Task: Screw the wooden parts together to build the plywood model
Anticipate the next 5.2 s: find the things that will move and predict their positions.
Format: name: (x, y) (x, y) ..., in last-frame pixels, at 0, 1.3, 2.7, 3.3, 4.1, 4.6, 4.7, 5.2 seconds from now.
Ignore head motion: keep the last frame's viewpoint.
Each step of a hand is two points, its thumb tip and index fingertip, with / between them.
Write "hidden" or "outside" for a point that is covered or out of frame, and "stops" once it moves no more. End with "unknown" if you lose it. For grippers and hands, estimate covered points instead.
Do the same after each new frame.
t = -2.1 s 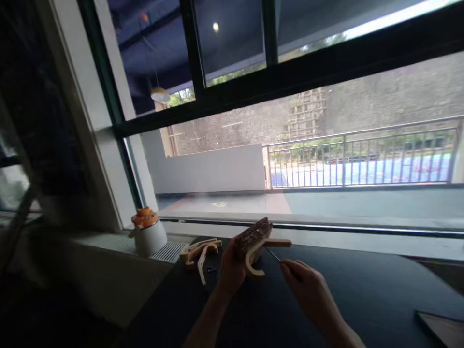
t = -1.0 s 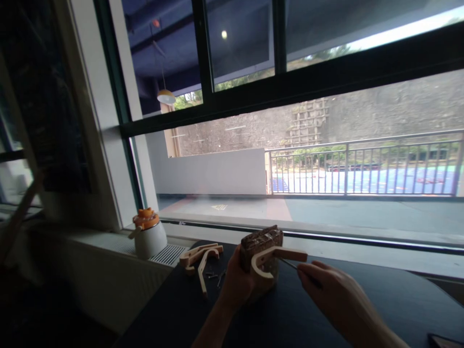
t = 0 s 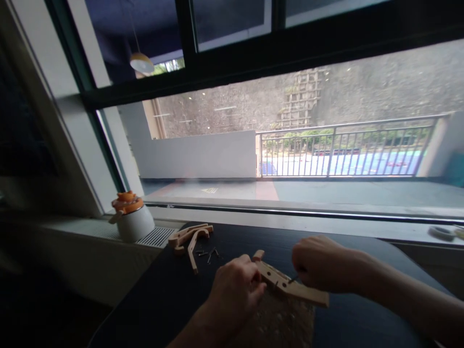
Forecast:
rough brown wooden block: (281, 314) (252, 301) (231, 288) (229, 287) (245, 302) stops
curved light wooden hook: (287, 285) (274, 292) (270, 284) (269, 283) (270, 307) stops
black-handled screwdriver: (300, 274) (304, 294) hidden (272, 287) (307, 303) (301, 308) (301, 287) (282, 281)
left hand: (262, 286)/(262, 285) (240, 312)/(254, 317) (260, 294)/(262, 295) (257, 292)/(264, 291) (273, 299)/(277, 293) (273, 300)/(276, 298) stops
right hand: (310, 271)/(315, 285) (300, 296)/(299, 306) unknown

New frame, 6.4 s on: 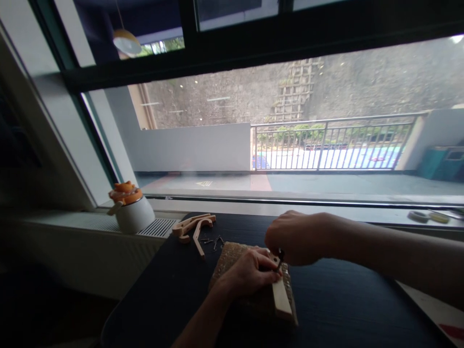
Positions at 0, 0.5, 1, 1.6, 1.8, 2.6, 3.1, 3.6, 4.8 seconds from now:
right hand: (289, 259)/(287, 260) (279, 254)/(286, 258) (283, 257)/(282, 261) (277, 258)/(279, 252) (285, 257)/(281, 259) (286, 255)/(286, 262) (289, 261)/(283, 257) (276, 248)/(281, 250) (278, 243)/(289, 248)

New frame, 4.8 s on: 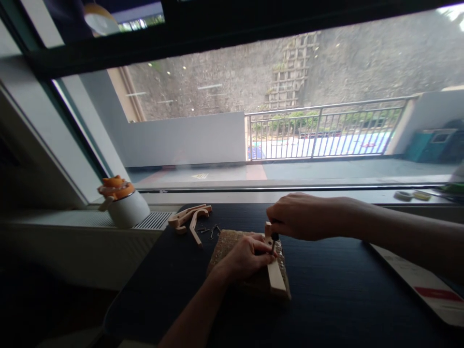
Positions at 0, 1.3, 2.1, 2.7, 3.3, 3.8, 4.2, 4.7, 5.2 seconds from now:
right hand: (271, 227)/(282, 231) (264, 227)/(269, 226) (268, 225)/(282, 229) (270, 228)/(284, 232) (276, 234)/(282, 237) (278, 234)/(282, 241) (278, 237)/(283, 244) (275, 237)/(278, 237) (273, 239)/(281, 241)

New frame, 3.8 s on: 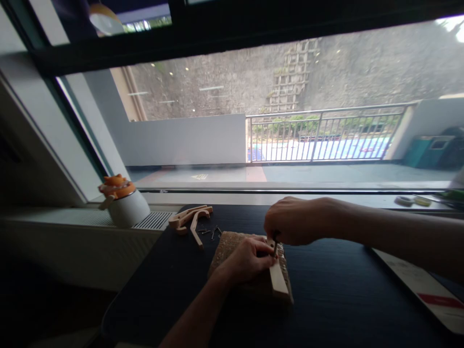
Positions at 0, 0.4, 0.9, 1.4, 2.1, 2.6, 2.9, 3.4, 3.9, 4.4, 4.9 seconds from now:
black-handled screwdriver: (277, 238) (277, 241) (277, 236) (276, 242) (275, 243) (275, 241) (276, 240) (279, 236) (281, 221) stops
left hand: (279, 261)/(284, 260) (279, 261)/(284, 263) (278, 261)/(282, 264) (279, 262)/(283, 263) (278, 261)/(284, 264) (280, 262)/(285, 263) (279, 261)/(285, 263) (263, 256)/(274, 251) (269, 253)/(271, 238) (280, 243)/(285, 243) (283, 245)/(288, 243)
right hand: (283, 236)/(286, 244) (282, 239)/(288, 247) (280, 239)/(282, 239) (277, 242)/(285, 243) (280, 238)/(283, 241) (281, 236)/(284, 241) (276, 234)/(283, 237) (281, 240)/(274, 237) (278, 213)/(268, 205) (279, 216)/(269, 209) (279, 218)/(272, 212)

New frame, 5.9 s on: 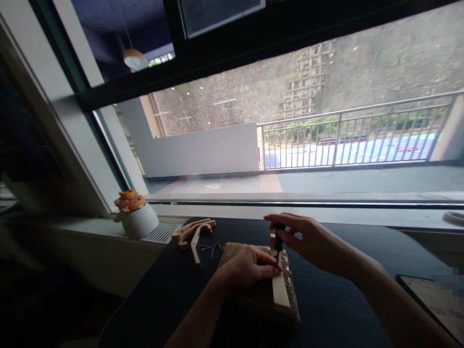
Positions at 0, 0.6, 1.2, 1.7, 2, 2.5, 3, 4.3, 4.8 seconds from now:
right hand: (277, 232)/(263, 221) (272, 233)/(259, 222) (275, 236)/(268, 228) (273, 235)/(271, 228) (278, 235)/(264, 223) (274, 236)/(272, 229) (274, 235)/(272, 230) (274, 230)/(269, 221) (278, 230)/(271, 224)

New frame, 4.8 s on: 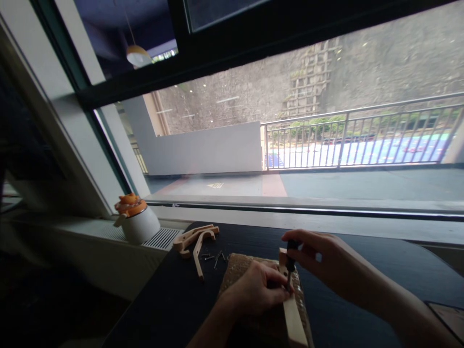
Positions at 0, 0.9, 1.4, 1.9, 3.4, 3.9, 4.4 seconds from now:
left hand: (293, 297)/(300, 298) (298, 302)/(305, 301) (297, 302)/(305, 301) (287, 313)/(303, 300) (297, 299)/(299, 300) stops

